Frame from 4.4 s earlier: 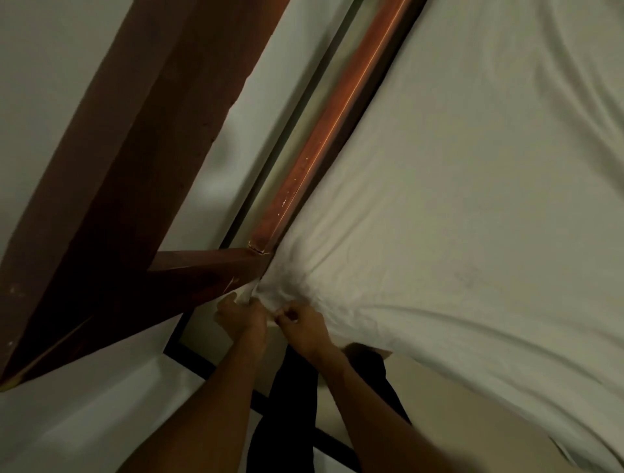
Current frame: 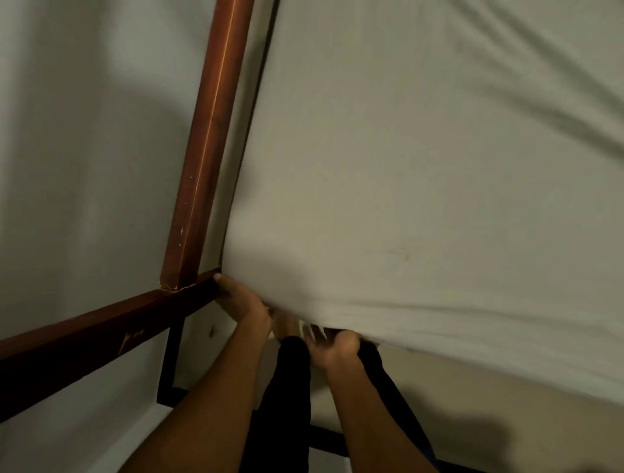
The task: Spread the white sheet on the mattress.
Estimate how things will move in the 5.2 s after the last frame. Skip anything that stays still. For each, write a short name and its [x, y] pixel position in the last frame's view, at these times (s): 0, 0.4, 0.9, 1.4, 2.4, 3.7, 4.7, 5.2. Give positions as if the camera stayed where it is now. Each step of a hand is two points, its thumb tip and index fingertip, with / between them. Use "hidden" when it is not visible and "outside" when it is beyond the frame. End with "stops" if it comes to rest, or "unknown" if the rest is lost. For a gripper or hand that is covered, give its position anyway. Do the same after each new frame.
white bed sheet: [468, 166] outside outside outside outside [478, 138] [440, 160] [420, 184]
left hand: [221, 276]/[230, 279] [309, 267]/[310, 241] [400, 211]/[397, 192] [416, 257]/[410, 254] [372, 340]/[367, 329] [228, 287]/[233, 286] [259, 295]/[262, 292] unknown
right hand: [339, 321]/[323, 316] [374, 282]/[366, 286] [490, 210]/[484, 198] [464, 269]/[456, 265] [406, 381]/[406, 362] [280, 305]/[287, 293] [270, 297]/[269, 299] [268, 305]/[269, 309]

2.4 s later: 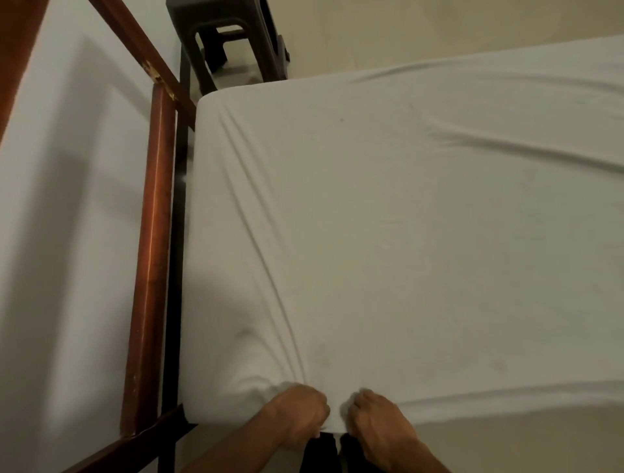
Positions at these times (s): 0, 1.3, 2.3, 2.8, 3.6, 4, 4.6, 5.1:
white bed sheet: [439, 234] [322, 241] [313, 259] [297, 282] [413, 218] [482, 216] [530, 205] [547, 248]
left hand: [316, 424]/[311, 414] [191, 419]/[196, 417] [225, 418]/[229, 413] unknown
right hand: [366, 456]/[360, 436] [233, 419]/[238, 405] [221, 414]/[221, 416] [221, 423]/[223, 427] [296, 386]/[293, 380] [365, 350]/[361, 335] [510, 414]/[498, 411] [580, 411]/[587, 423]

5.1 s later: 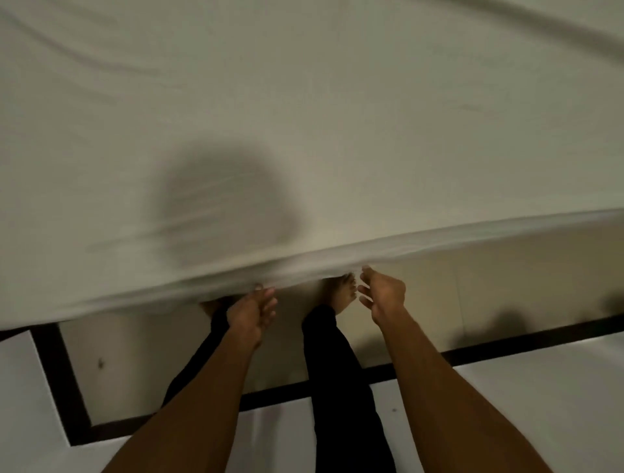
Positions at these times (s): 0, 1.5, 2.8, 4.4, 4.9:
white bed sheet: [331, 112] [294, 151] [417, 53] hidden hidden
left hand: [264, 290]/[270, 292] [227, 281]/[239, 263] [431, 263]/[433, 265] unknown
right hand: [361, 273]/[362, 282] [395, 254]/[385, 239] [541, 236]/[538, 239] unknown

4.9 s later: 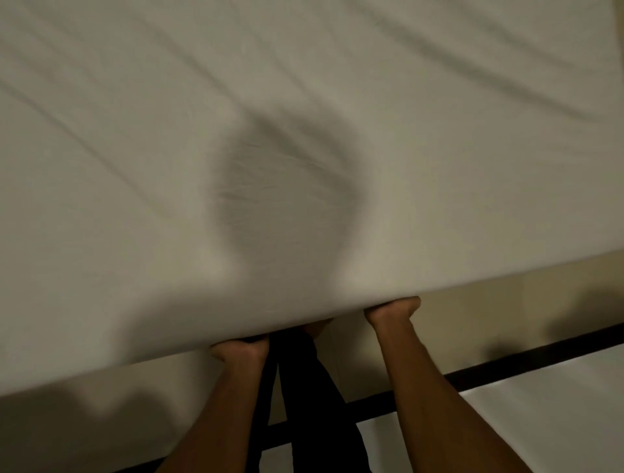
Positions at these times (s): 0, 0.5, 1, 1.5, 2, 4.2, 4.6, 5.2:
white bed sheet: hidden [251, 106] [347, 59] [378, 66] [390, 57] hidden hidden [323, 109]

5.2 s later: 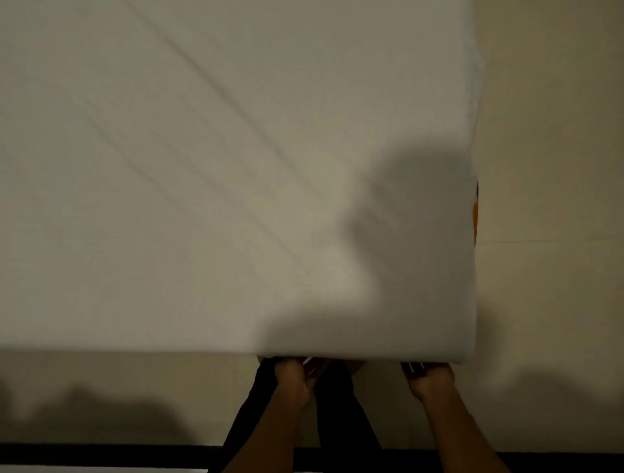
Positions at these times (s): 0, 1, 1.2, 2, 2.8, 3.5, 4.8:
white bed sheet: [210, 166] [83, 156] [83, 156] [83, 156] [83, 156] outside [264, 69]
left hand: [302, 346]/[307, 341] [93, 439]/[95, 343] outside unknown
right hand: [420, 352]/[419, 340] [149, 463]/[205, 349] unknown

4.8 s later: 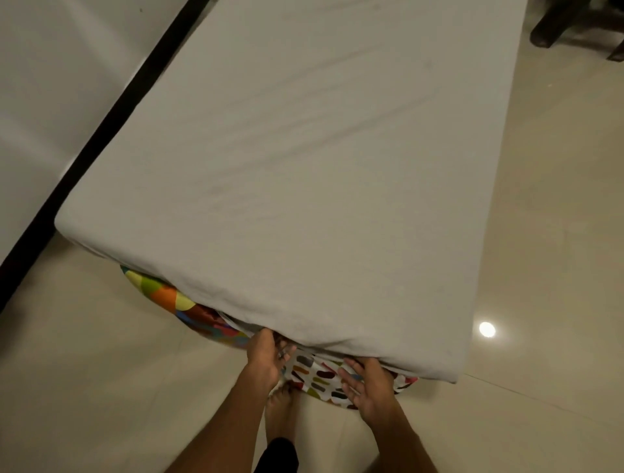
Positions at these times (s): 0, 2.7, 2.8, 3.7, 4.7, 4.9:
white bed sheet: [312, 146] hidden [307, 167] [324, 168] [338, 139] [340, 116]

